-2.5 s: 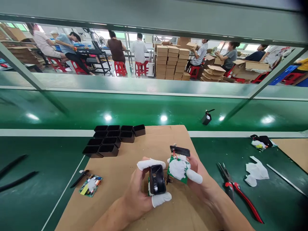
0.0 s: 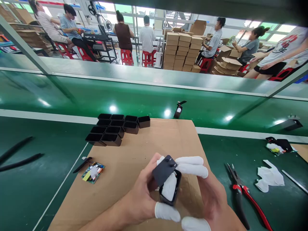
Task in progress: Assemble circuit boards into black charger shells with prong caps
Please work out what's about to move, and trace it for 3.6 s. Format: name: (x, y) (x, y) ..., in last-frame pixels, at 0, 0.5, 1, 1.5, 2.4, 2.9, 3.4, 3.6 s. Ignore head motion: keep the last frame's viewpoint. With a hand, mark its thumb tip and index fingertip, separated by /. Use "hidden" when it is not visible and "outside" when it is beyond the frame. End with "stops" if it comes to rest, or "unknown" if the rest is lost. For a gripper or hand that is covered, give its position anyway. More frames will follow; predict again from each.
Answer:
black charger shell: (170, 189) (168, 193) (173, 168) (171, 168) (175, 175) (179, 178) (175, 176) (177, 174)
green circuit board with prong cap: (169, 185) (167, 170) hidden hidden hidden hidden hidden hidden
left hand: outside/(177, 176) (164, 187)/(177, 174) (176, 187)/(167, 170) (171, 173)/(160, 173) (178, 183)/(163, 184) unknown
right hand: outside/(183, 168) (179, 202)/(178, 174) (179, 176)/(179, 155) (179, 171)/(179, 157) (184, 174)/(177, 164) (187, 179)/(178, 170) (186, 177)/(176, 169) (189, 177)/(177, 169)

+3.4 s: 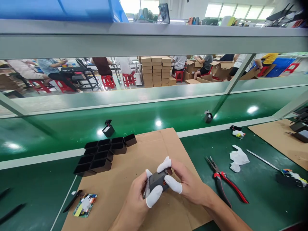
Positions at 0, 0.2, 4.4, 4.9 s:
black charger shell: (159, 181) (159, 178) (188, 201) (184, 192)
left hand: (159, 184)/(152, 190) (161, 183)/(154, 192) outside outside
right hand: (164, 178)/(158, 174) (165, 176)/(159, 175) (192, 222)/(201, 228) (187, 207)/(187, 193)

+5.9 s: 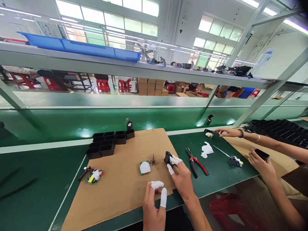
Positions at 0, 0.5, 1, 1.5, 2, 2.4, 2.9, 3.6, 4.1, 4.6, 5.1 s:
black charger shell: (168, 158) (174, 171) (170, 174) (166, 177) (166, 178) (178, 177) (176, 176) (171, 173) (153, 181) (152, 180) (151, 183)
left hand: (160, 192)/(162, 186) (161, 193)/(162, 187) (162, 191)/(164, 187) (159, 190)/(163, 186) (159, 189)/(162, 187) (158, 189)/(162, 187) (160, 189)/(163, 188) (158, 189)/(158, 185) (148, 189)/(151, 179) (149, 190)/(148, 179) (155, 194)/(155, 176)
right hand: (172, 166)/(169, 159) (180, 181)/(176, 170) (177, 184)/(171, 173) (173, 188)/(167, 178) (170, 189)/(167, 181) (183, 181)/(178, 176) (180, 182)/(177, 178) (175, 177)/(174, 170) (159, 188)/(160, 175) (154, 180)/(153, 170) (156, 185)/(151, 180)

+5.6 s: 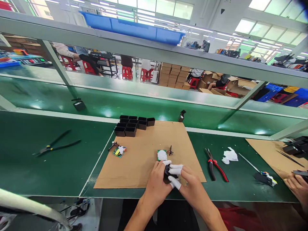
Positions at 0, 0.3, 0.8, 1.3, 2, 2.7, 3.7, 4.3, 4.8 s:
black charger shell: (169, 173) (170, 172) (172, 177) (169, 178) (166, 178) (172, 172) (181, 173) (191, 177) (190, 173)
left hand: (169, 180)/(174, 168) (171, 179)/(174, 168) (175, 182)/(176, 168) (172, 183)/(174, 169) (172, 185)/(173, 170) (158, 179)/(157, 164) (157, 173)/(155, 165) stops
right hand: (172, 177)/(168, 173) (175, 175)/(169, 168) (176, 171)/(173, 169) (174, 180)/(172, 175) (175, 182)/(168, 180) (179, 178)/(174, 170) (187, 179)/(183, 170) (197, 178)/(191, 171) (197, 175)/(190, 172)

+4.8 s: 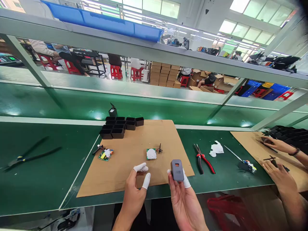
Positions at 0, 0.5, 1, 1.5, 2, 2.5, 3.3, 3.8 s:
black charger shell: (177, 171) (183, 168) (169, 168) (178, 163) (173, 170) (172, 174) (181, 167) (165, 174)
left hand: (147, 173)/(145, 166) (147, 174)/(145, 166) (148, 174)/(146, 167) (148, 174)/(147, 169) (148, 173)/(148, 169) (149, 173)/(148, 168) (149, 173)/(148, 169) (152, 179)/(150, 170)
right hand: (183, 172)/(177, 169) (192, 170)/(193, 166) (171, 174)/(167, 167) (182, 171)/(182, 164) (177, 169)/(177, 164) (174, 178)/(169, 171) (179, 174)/(194, 166) (165, 174)/(175, 165)

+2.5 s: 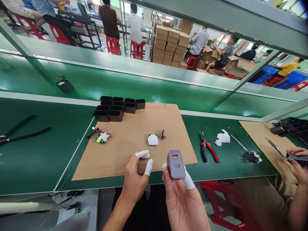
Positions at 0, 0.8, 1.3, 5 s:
black charger shell: (176, 165) (189, 159) (167, 162) hidden
left hand: (149, 161)/(148, 155) (149, 161)/(149, 156) (152, 167)/(151, 158) unknown
right hand: (179, 169)/(173, 161) (186, 166)/(205, 158) (167, 163)/(178, 153) unknown

